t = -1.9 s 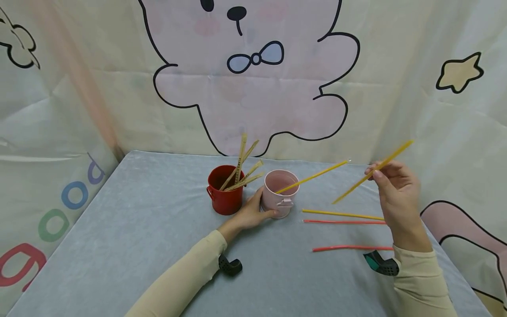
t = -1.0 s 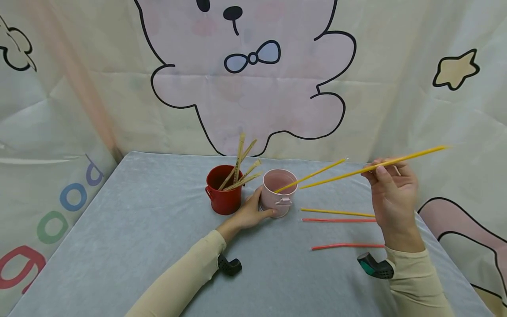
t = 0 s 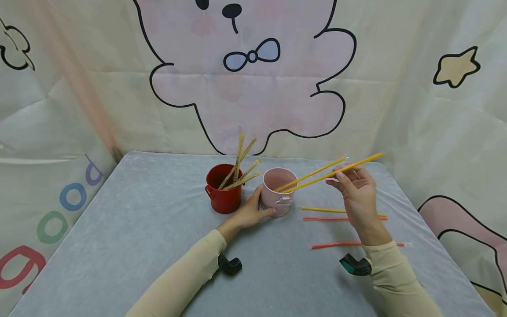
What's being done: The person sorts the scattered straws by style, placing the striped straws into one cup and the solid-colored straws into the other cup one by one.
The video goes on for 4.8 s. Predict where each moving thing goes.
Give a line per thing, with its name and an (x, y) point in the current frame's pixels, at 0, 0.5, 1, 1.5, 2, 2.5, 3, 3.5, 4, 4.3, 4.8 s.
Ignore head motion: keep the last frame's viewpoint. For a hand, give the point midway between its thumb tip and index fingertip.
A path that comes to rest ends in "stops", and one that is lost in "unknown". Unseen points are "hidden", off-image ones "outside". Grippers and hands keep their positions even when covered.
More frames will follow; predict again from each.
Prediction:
yellow straw: (333, 174) (318, 178) (311, 177) stops
yellow straw: (344, 211) (344, 211) (344, 211) (344, 211) (344, 211) (343, 212) (346, 213) (347, 209) (344, 204) (338, 198) (335, 194)
right hand: (343, 171) (324, 179) (323, 182) (324, 192) (336, 203) (343, 216) (346, 216) (347, 211) (342, 206) (340, 202) (335, 197)

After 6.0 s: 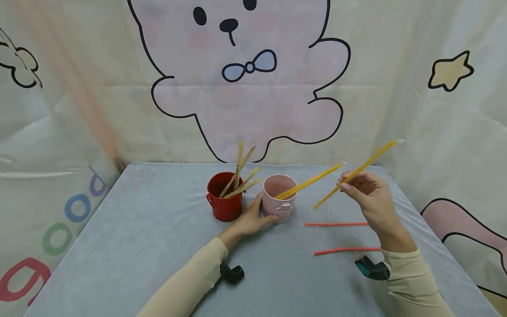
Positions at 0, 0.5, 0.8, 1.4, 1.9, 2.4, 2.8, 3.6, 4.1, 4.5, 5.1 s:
yellow straw: (356, 173) (359, 173) (339, 178) (320, 188) (313, 188) stops
red straw: (346, 225) (346, 225) (346, 225) (346, 225) (346, 225) (346, 225) (346, 225) (346, 225) (345, 225) (347, 222) (341, 213)
right hand: (347, 183) (349, 177) (333, 181) (314, 191) (312, 190) (319, 188) (318, 199) (331, 222) (336, 228) (336, 226) (331, 218)

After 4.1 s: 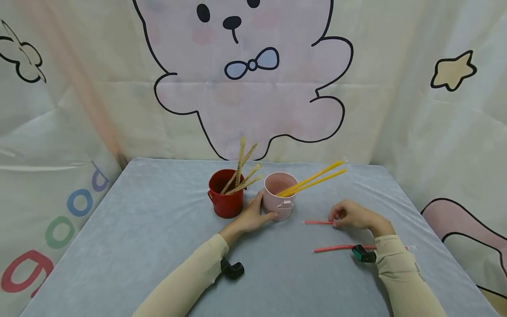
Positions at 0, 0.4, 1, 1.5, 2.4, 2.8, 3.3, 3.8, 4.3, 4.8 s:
red straw: (345, 223) (348, 220) (342, 211) (336, 194) (358, 174) (347, 174) (325, 180) (314, 182) stops
right hand: (337, 226) (337, 224) (331, 216) (339, 199) (374, 169) (359, 172) (335, 180) (324, 185) (324, 189) (337, 200)

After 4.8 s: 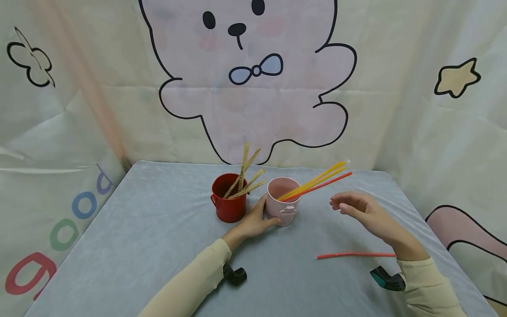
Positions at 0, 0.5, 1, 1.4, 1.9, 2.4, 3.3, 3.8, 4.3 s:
red straw: (364, 254) (364, 254) (363, 254) (363, 254) (364, 248) (357, 232) (344, 212) (332, 195) (329, 189)
right hand: (341, 205) (352, 236) (354, 256) (354, 257) (354, 251) (351, 233) (344, 207) (337, 192) (335, 184)

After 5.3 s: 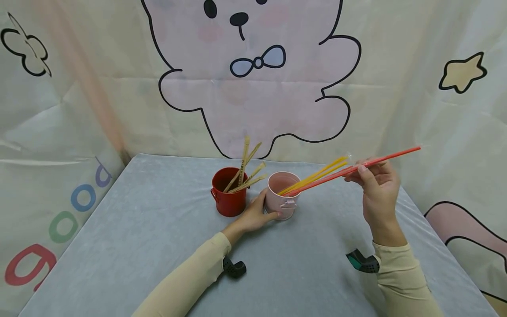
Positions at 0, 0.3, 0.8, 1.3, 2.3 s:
red straw: (354, 170) (352, 170) (344, 172) (330, 176) (316, 181)
right hand: (363, 165) (364, 163) (355, 166) (335, 174) (317, 184)

